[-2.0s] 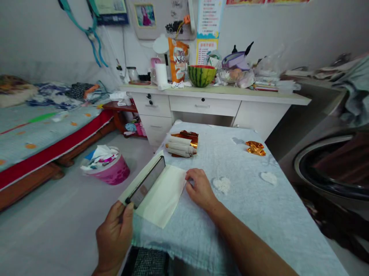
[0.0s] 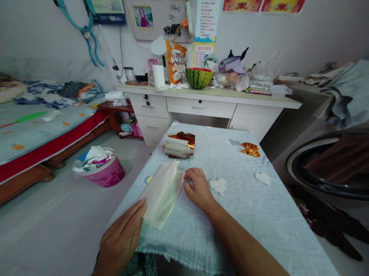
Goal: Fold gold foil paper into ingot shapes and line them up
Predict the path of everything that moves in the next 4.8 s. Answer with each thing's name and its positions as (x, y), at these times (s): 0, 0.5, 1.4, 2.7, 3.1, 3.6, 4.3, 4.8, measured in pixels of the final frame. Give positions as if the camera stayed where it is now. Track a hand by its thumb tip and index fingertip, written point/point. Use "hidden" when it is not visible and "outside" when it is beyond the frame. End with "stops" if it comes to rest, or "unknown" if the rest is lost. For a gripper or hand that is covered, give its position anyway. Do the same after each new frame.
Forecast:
folded cream paper sheets: (161, 192) (163, 193) (159, 194) (159, 197) (148, 196) (149, 198) (144, 194) (144, 194)
left hand: (140, 222)/(147, 206) (142, 226)/(155, 214) (141, 222)/(153, 210) (159, 184)/(158, 179) (151, 182)/(151, 175) (148, 182)/(151, 169) (181, 155)/(184, 154) (185, 161)/(187, 160)
right hand: (188, 184)/(184, 180) (185, 183)/(182, 170) (175, 191)/(170, 183) (174, 194)/(171, 191) (164, 203)/(162, 186) (163, 206)/(163, 189) (199, 168)/(197, 166) (193, 147)/(189, 146)

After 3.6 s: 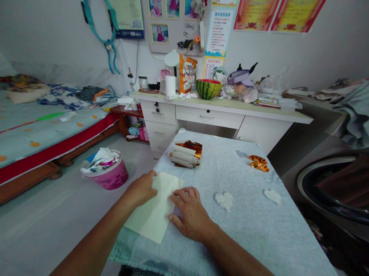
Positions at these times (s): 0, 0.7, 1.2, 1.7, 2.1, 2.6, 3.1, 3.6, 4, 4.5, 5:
single gold foil sheet: hidden hidden hidden hidden hidden hidden hidden hidden (194, 165) (214, 184) (214, 192)
left hand: (154, 191)/(157, 177) (189, 165)/(192, 164) (192, 172)/(194, 171) unknown
right hand: (169, 219)/(169, 200) (206, 180)/(204, 177) (201, 158)/(197, 156) (193, 167)/(184, 160) (200, 156)/(206, 144) (197, 161)/(201, 154) (191, 172)/(186, 165) (188, 172)/(186, 170) (199, 175)/(194, 174) (227, 184)/(226, 186) (224, 185)/(229, 174)

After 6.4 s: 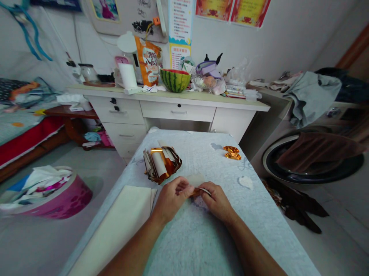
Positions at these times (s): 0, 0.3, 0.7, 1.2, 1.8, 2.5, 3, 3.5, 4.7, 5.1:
left hand: (189, 186)/(190, 187) (185, 188)/(186, 182) (183, 192)/(184, 179) (183, 195)/(185, 194) (185, 193)/(186, 196) (192, 210)/(197, 197) (193, 210)/(198, 197) (193, 212)/(198, 198) (190, 201)/(196, 196) (190, 200)/(195, 196)
right hand: (202, 193)/(196, 194) (201, 187)/(200, 179) (203, 189)/(206, 174) (204, 190)/(205, 176) (204, 189)/(204, 179) (203, 187)/(203, 181) (202, 185)/(203, 184) stops

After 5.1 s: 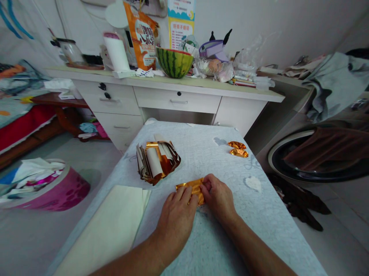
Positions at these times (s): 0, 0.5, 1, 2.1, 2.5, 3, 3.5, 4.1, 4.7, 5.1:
left hand: (190, 203)/(196, 198) (190, 206)/(196, 202) (191, 206)/(196, 202) (192, 209)/(198, 195) (192, 206)/(199, 197) (188, 199)/(190, 199) (183, 201)/(190, 200) (189, 206)/(193, 199) (196, 206)/(194, 202) (195, 203)/(196, 199)
right hand: (204, 186)/(204, 185) (204, 186)/(204, 180) (204, 182)/(202, 181) (210, 179)/(209, 171) (204, 187)/(201, 188) (194, 196)/(200, 189) (207, 194)/(206, 180) (213, 204)/(206, 196) (209, 200)/(205, 195) (206, 197)/(204, 197)

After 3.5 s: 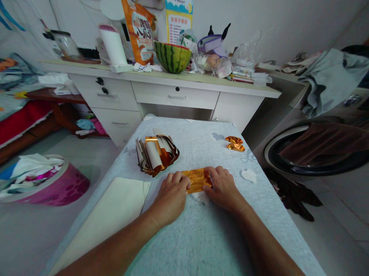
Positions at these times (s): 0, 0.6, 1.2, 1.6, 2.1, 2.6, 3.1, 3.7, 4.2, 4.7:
left hand: (182, 192)/(189, 191) (188, 196)/(191, 190) (194, 196)/(193, 192) (193, 193)/(194, 190) (189, 184)/(190, 189) (187, 181)/(185, 185) (185, 183)/(182, 185) (185, 182)/(187, 180) (189, 193)/(193, 188) (183, 197)/(187, 195)
right hand: (205, 186)/(204, 172) (210, 194)/(204, 187) (206, 191)/(203, 186) (204, 188)/(201, 188) (208, 183)/(206, 185) (207, 178)/(208, 182) (206, 179)/(210, 182) (207, 179)/(209, 178) (206, 179)/(208, 181) (193, 182)/(206, 177)

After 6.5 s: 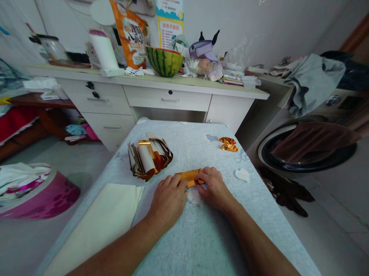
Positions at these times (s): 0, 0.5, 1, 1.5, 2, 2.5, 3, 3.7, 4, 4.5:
single gold foil sheet: (190, 179) (191, 180) (194, 183) (192, 183) (190, 179) (195, 185) (194, 187) (193, 189) (196, 184) (195, 175)
left hand: (185, 192)/(187, 188) (186, 189)/(187, 191) (184, 189)/(186, 182) (182, 189)/(184, 169) (187, 185)/(188, 183) (188, 180)/(187, 170) (187, 182)/(184, 170) (180, 184)/(181, 171) (181, 183)/(179, 170) (193, 187)/(197, 176)
right hand: (200, 185)/(195, 182) (202, 180)/(199, 173) (206, 178)/(203, 177) (205, 178)/(204, 176) (202, 176)/(202, 176) (205, 173)/(207, 174) (202, 178)/(205, 177) (202, 180)/(203, 169) (205, 175)/(207, 169) (203, 176)/(203, 176)

